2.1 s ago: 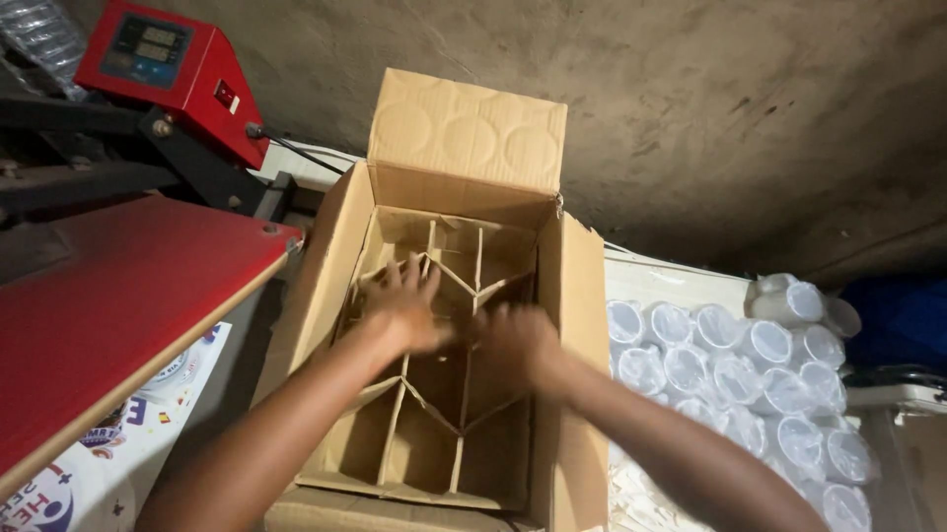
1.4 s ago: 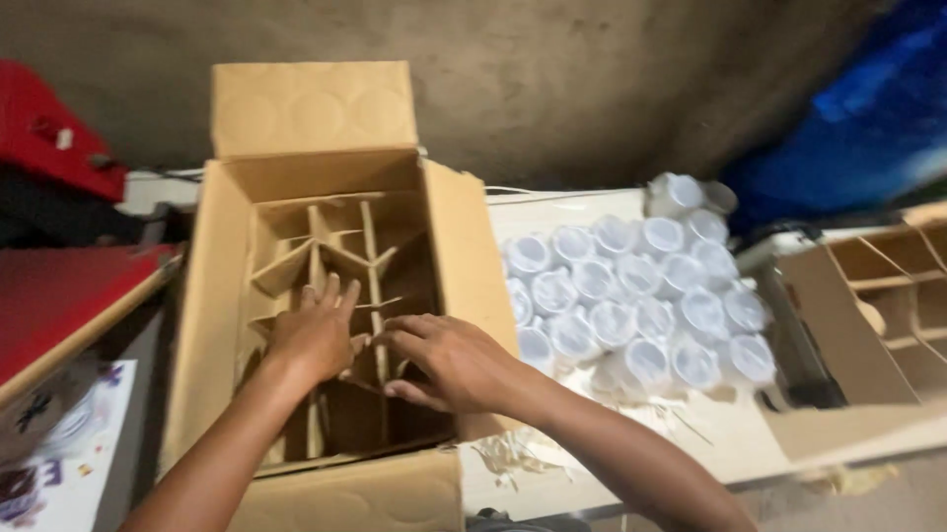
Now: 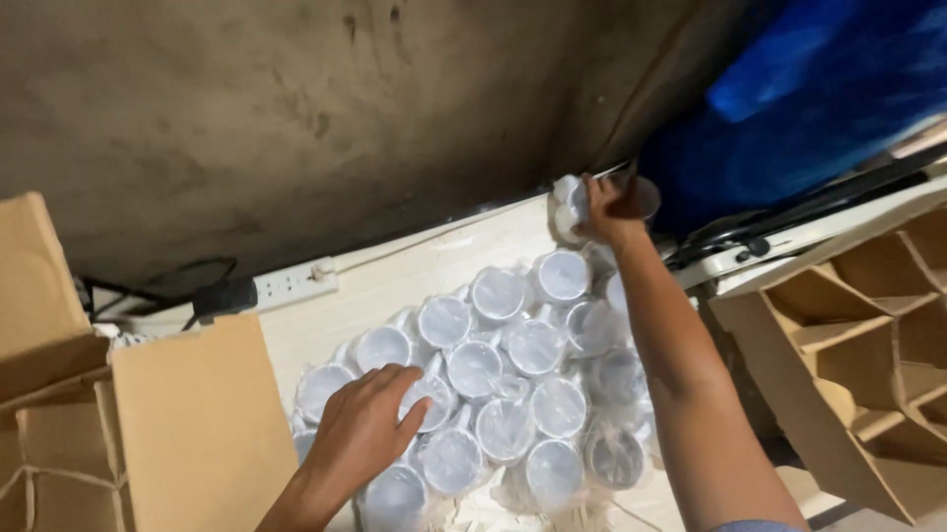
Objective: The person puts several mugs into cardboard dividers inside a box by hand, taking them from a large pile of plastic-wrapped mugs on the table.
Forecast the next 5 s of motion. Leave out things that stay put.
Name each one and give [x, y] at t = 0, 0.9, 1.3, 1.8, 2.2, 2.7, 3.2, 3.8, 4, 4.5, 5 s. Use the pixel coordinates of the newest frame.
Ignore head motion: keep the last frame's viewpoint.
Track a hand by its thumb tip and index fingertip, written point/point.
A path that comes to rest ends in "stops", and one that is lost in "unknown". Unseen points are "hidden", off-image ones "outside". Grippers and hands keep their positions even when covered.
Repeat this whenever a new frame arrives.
plastic-wrapped white mug: [576, 207] [479, 310] [43, 488] outside outside outside stops
plastic-wrapped white mug: [641, 197] [641, 197] [641, 197] [641, 197] [641, 197] [641, 197] [641, 197] [598, 203] [609, 203] [598, 189] [321, 389]
open cardboard box: [89, 429] [89, 429] [89, 429] [89, 429] [89, 429] [89, 429] [89, 429] [89, 429] [66, 472] [49, 498] outside
left hand: [424, 403]/[417, 374] [368, 403]/[354, 319] outside/[10, 465] outside outside outside/[5, 475] [42, 470]/[49, 441] [298, 427]/[286, 400] [299, 434]/[278, 413] [303, 438]/[283, 418] [200, 415]/[239, 372]
right hand: [572, 233]/[586, 174] [476, 409]/[493, 290] outside outside outside outside [520, 361]/[521, 344] [593, 219]/[619, 209] [603, 221]/[622, 193] [598, 220]/[629, 166] [363, 428]/[320, 375]

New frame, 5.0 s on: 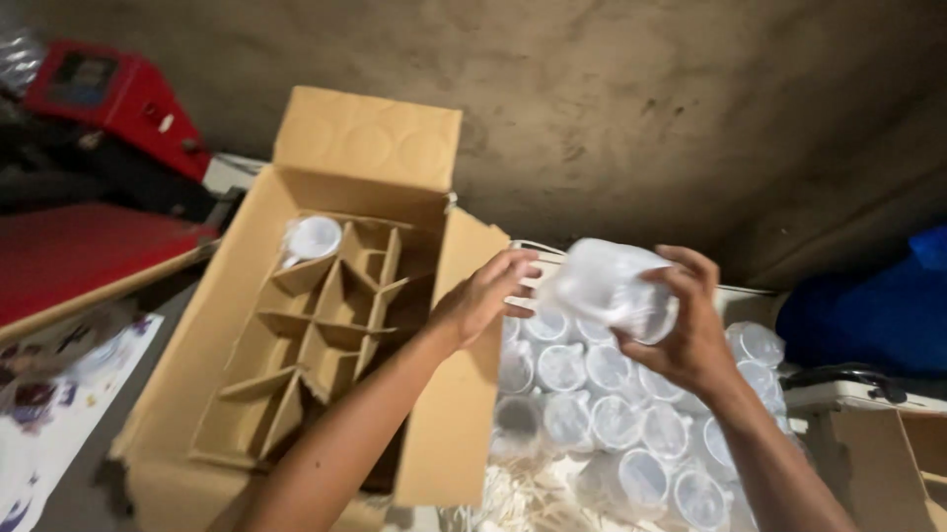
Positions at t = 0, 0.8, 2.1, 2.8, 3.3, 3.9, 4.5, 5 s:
plastic-wrapped white mug: [617, 290] [350, 215] [362, 248] stops
plastic-wrapped white mug: hidden hidden hidden [505, 324] [483, 333] [531, 271] [392, 244] [381, 234]
left hand: [528, 267]/[537, 262] [313, 227]/[295, 203] [385, 294]/[399, 286] [480, 376]/[474, 350] [449, 384]/[455, 354] [477, 322]/[490, 317] [354, 251]/[372, 208] [315, 207]/[320, 184]
right hand: [620, 331]/[650, 272] [351, 250]/[351, 187] [462, 236]/[464, 222] [501, 331]/[503, 308] [479, 357]/[491, 308] [533, 320]/[558, 254] [427, 247]/[434, 207] [387, 258]/[394, 191]

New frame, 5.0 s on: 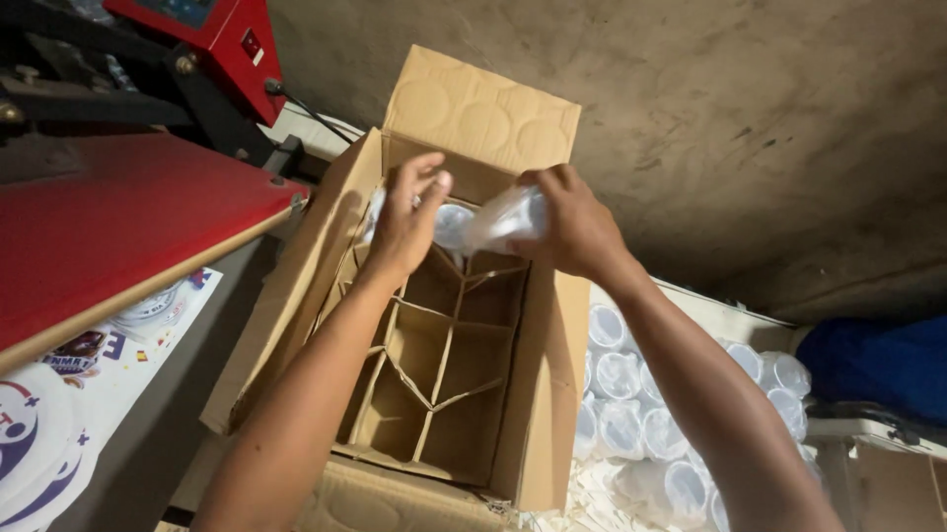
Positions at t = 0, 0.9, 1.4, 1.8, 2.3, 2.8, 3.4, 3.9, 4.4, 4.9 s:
plastic-wrapped white mug: [506, 220] [502, 242] stops
plastic-wrapped white mug: [604, 325] [604, 325] [587, 326] [587, 326] [591, 326] [688, 236] [479, 289] [481, 292] [472, 292] [489, 308]
open cardboard box: [422, 313] [422, 313] [406, 302] [406, 302] [407, 299] [415, 310] stops
left hand: [450, 182]/[441, 156] [526, 289]/[527, 273] [562, 378]/[541, 353] [558, 377]/[534, 356] [560, 378]/[539, 358] [562, 353]/[556, 342] [454, 219]/[453, 220] [439, 271]/[441, 267] [437, 282]/[442, 278] [481, 328]/[486, 290]
right hand: [506, 246]/[522, 176] [606, 211]/[604, 202] [569, 342]/[594, 303] [571, 349]/[599, 306] [577, 342]/[602, 304] [682, 245]/[735, 209] [458, 274]/[488, 225] [449, 281]/[479, 241] [461, 291]/[475, 277] [616, 235]/[627, 224]

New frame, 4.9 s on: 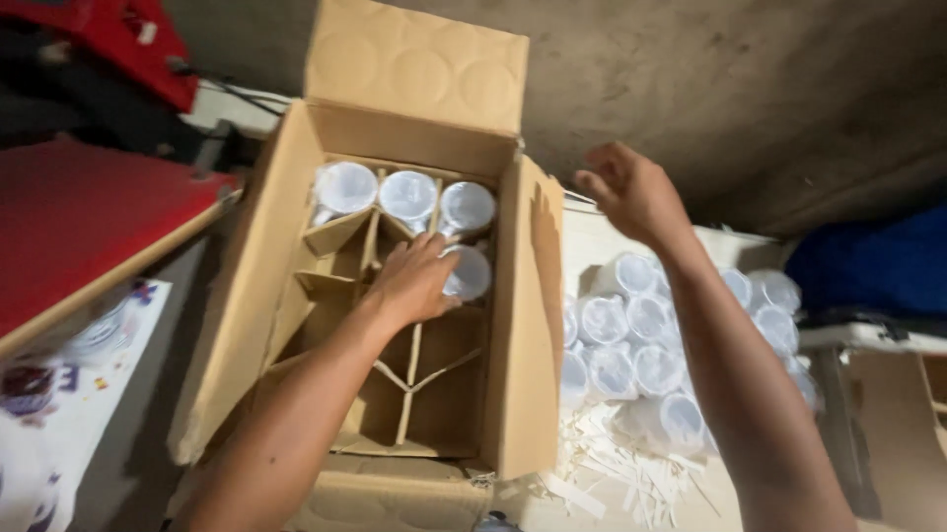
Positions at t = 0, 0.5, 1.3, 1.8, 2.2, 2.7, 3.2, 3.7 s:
plastic-wrapped white mug: [629, 275] [626, 274] [644, 181] [381, 249] [387, 268] [385, 262] [414, 258] [414, 258]
left hand: [454, 298]/[453, 259] [458, 299]/[455, 265] [354, 164]/[354, 163] [351, 188]/[355, 185] [357, 209]/[355, 201] [370, 226]/[368, 222] [416, 240]/[406, 234] [391, 233]/[383, 230]
right hand: [578, 178]/[588, 163] [613, 283]/[640, 251] [624, 229]/[674, 164] [411, 279]/[376, 226] [416, 296]/[371, 244] [421, 260]/[394, 220] [651, 248]/[668, 231] [648, 289]/[686, 259]

